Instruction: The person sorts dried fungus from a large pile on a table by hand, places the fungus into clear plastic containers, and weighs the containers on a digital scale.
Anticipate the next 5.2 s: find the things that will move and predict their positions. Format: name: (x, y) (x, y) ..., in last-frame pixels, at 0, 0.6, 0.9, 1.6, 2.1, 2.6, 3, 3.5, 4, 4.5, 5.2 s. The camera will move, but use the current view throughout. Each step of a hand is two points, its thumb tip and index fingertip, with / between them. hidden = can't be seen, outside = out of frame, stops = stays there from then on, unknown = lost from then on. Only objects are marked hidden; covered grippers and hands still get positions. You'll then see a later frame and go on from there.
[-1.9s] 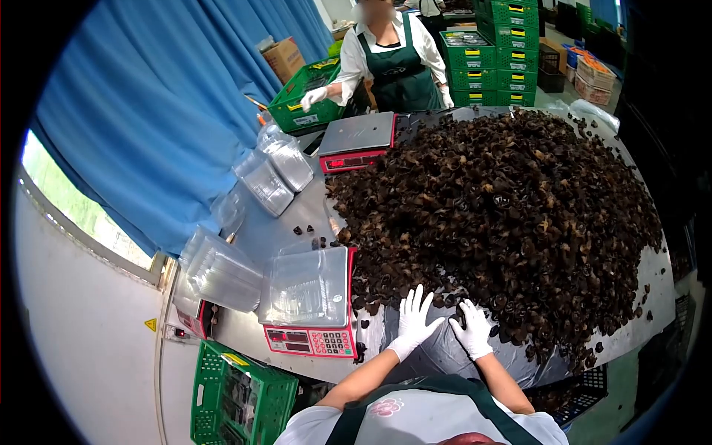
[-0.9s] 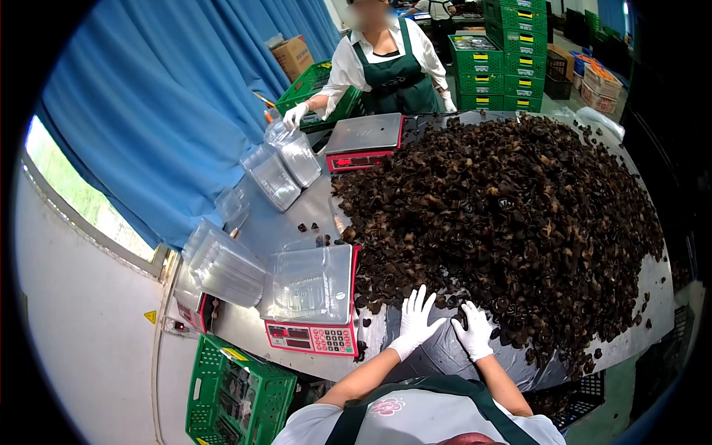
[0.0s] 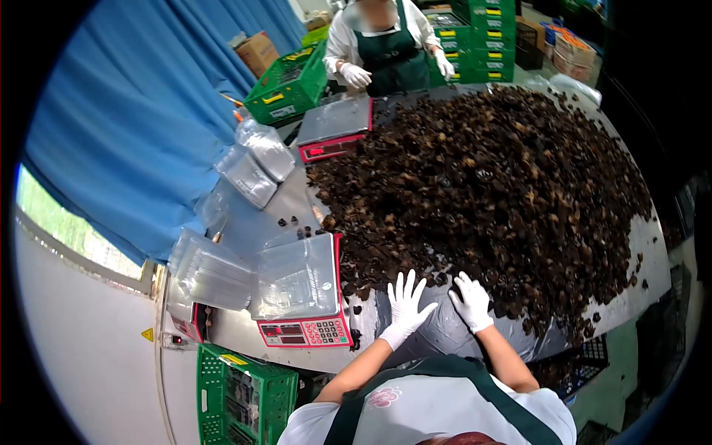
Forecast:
left hand: (434, 305)/(424, 280) (416, 241)/(404, 220) (455, 201)/(433, 165) (427, 303)/(434, 283) (407, 292)/(400, 269) (413, 317)/(403, 294) (411, 345)/(412, 328) (422, 342)/(418, 323) (414, 341)/(410, 323) (413, 341)/(408, 325) (399, 306)/(398, 301)
right hand: (452, 292)/(458, 279) (498, 234)/(510, 219) (492, 190)/(518, 170) (443, 304)/(440, 292) (474, 274)/(477, 261) (445, 311)/(449, 295) (450, 343)/(446, 338) (437, 332)/(441, 313) (428, 312)/(424, 303) (404, 300)/(403, 297) (455, 301)/(454, 299)

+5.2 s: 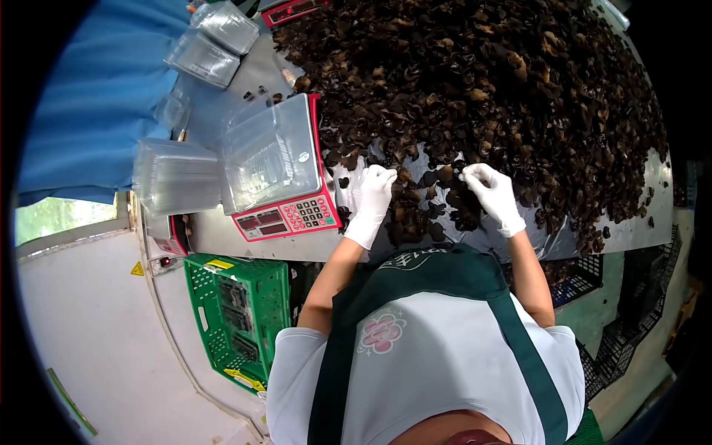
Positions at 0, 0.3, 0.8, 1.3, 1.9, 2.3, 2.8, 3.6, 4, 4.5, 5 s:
handful of dark dried fungus: hidden hidden hidden hidden hidden hidden hidden (418, 210) (418, 210) (412, 206) (353, 180)
light brown fungus piece: hidden hidden (411, 166) (460, 170) hidden hidden hidden hidden hidden hidden hidden
left hand: (394, 177)/(393, 171) (365, 200)/(365, 202) (356, 248)/(356, 230) (417, 221)/(417, 196) (440, 209)/(445, 175) (396, 204)/(389, 185) (426, 238)/(421, 186) (410, 234)/(402, 196) (440, 234)/(442, 183) (420, 213)/(426, 194) (363, 174)/(354, 164)
right hand: (466, 176)/(465, 174) (422, 180)/(422, 173) (417, 169)/(415, 163) (469, 174)/(462, 168) (497, 195)/(506, 175) (466, 235)/(472, 209) (462, 236)/(476, 193) (439, 231)/(435, 191) (461, 221)/(474, 184) (463, 221)/(474, 189) (445, 235)/(448, 197)

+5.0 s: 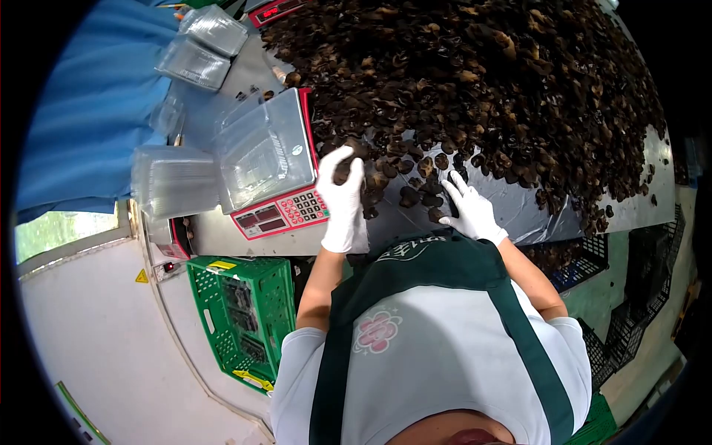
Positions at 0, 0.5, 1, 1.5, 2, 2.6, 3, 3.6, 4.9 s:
handful of dark dried fungus: (346, 168) (251, 163) stops
small handful of dark dried fungus: hidden hidden hidden (420, 184) (442, 181) (315, 150) (246, 161) stops
left hand: (356, 162)/(347, 152) (256, 153)/(237, 144) (380, 190)/(356, 156) (425, 218)/(408, 164) (445, 196)/(446, 172) (322, 152)/(314, 141) (254, 164)/(231, 148) (206, 196)/(204, 189) (202, 175)/(198, 166)
right hand: (445, 221)/(445, 181) (415, 197)/(415, 157) (409, 163)/(413, 134) (462, 191)/(463, 175) (462, 191)/(461, 175) (445, 190)/(442, 176) (423, 204)/(423, 185) (389, 203)/(388, 174) (350, 132)/(353, 107)

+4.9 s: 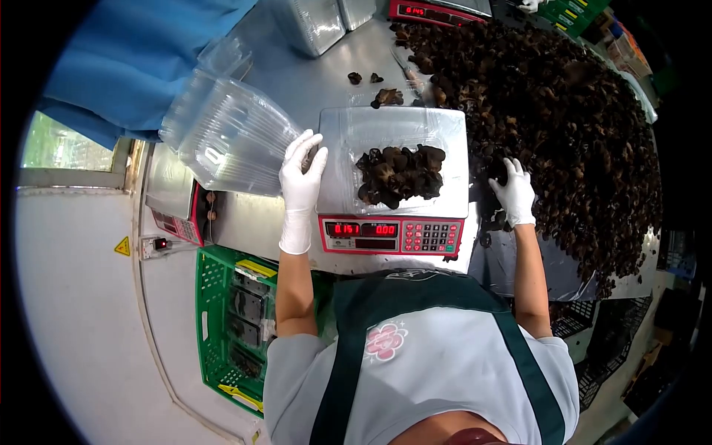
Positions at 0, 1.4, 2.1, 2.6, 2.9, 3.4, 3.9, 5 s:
left hand: (325, 152)/(319, 138) (349, 147)/(340, 132) (354, 153)/(347, 137) (370, 164)/(364, 133) (335, 137)/(324, 119) (351, 112)/(340, 103) (347, 116)/(344, 106) (334, 127)/(331, 113)
right hand: (493, 180)/(504, 159) (489, 151)/(496, 133) (478, 137)/(476, 130) (418, 133)/(416, 124) (473, 135)/(470, 130) (463, 136)/(461, 132) (491, 181)/(495, 176) (518, 171)/(524, 169)

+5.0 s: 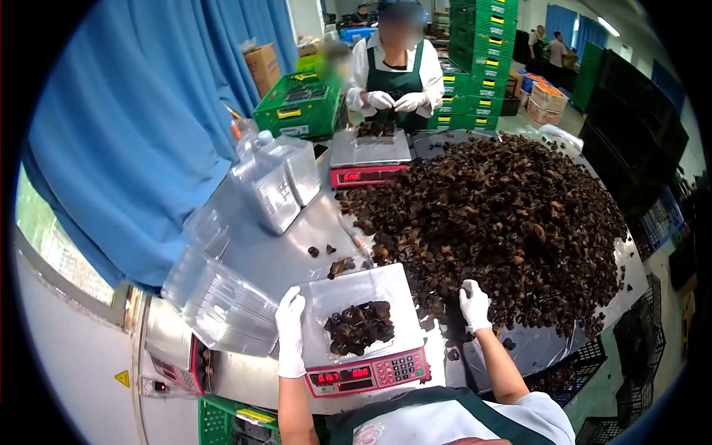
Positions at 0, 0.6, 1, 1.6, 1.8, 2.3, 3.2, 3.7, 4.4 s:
left hand: (301, 300)/(297, 289) (299, 301)/(296, 291) (308, 305)/(301, 292) (364, 341)/(358, 323) (360, 340)/(356, 325) (337, 341)/(337, 331) (342, 348)/(334, 333) (327, 340)/(315, 325) (307, 332)/(310, 323)
right hand: (461, 289)/(465, 284) (461, 312)/(463, 304) (433, 300)/(432, 292) (372, 333)/(366, 320) (370, 338)/(365, 325) (399, 310)/(398, 299) (408, 293)/(408, 283) (380, 268)/(379, 260) (395, 287)/(386, 292)

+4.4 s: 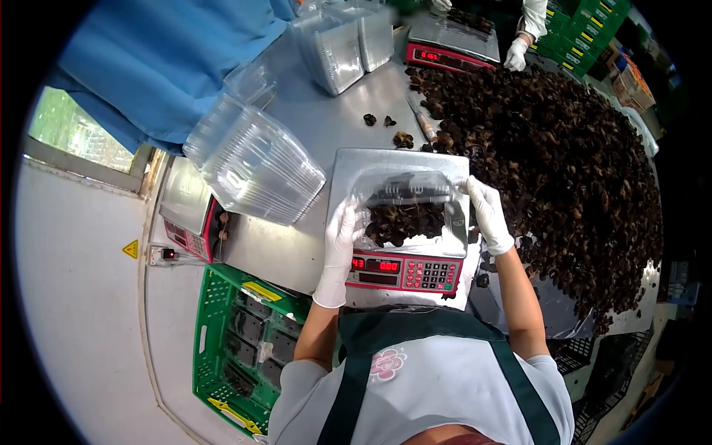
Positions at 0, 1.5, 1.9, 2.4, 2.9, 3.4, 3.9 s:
left hand: (347, 206)/(351, 196) (363, 249)/(364, 244) (363, 248)/(363, 243) (351, 246)/(352, 241) (355, 245)/(353, 239) (363, 250)/(361, 241) (365, 252)/(361, 242)
right hand: (465, 182)/(451, 185) (446, 248)/(447, 248) stops

